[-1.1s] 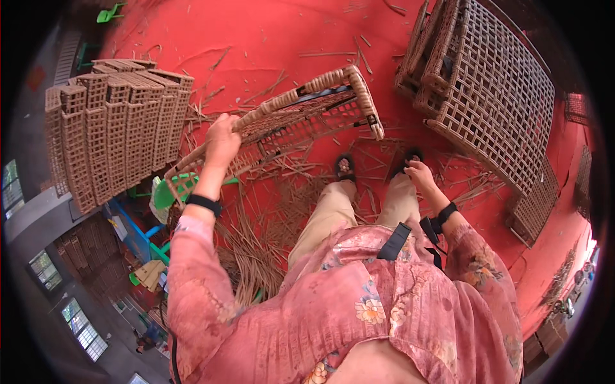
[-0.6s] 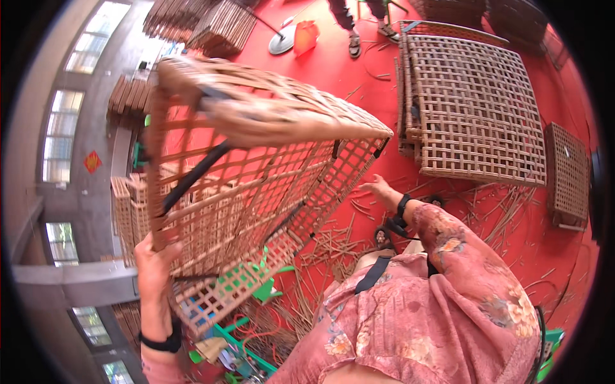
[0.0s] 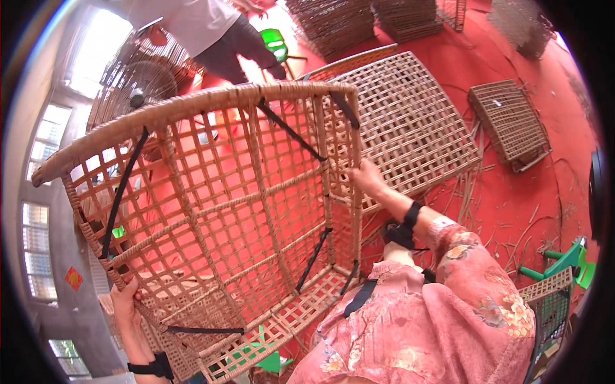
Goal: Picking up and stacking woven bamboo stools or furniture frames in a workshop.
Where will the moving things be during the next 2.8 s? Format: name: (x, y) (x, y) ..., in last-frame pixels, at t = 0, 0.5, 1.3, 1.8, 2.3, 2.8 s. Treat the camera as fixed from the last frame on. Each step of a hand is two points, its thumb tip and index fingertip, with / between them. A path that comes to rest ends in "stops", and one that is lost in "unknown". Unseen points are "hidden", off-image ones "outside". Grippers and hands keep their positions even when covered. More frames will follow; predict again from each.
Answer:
woven wicker frame with black braces: (231, 211) (330, 104) (366, 119) (370, 118) (364, 113) (365, 121)
left hand: (135, 279)/(133, 275) (249, 158)/(253, 157) (318, 204)/(318, 213) (308, 195)/(310, 196) (315, 195)/(318, 199) (297, 269)/(298, 274)
right hand: (349, 171)/(353, 170) (426, 31)/(430, 27) (441, 118)/(453, 107) (446, 125)/(460, 118) (461, 186)/(469, 184) (442, 224)/(445, 225)

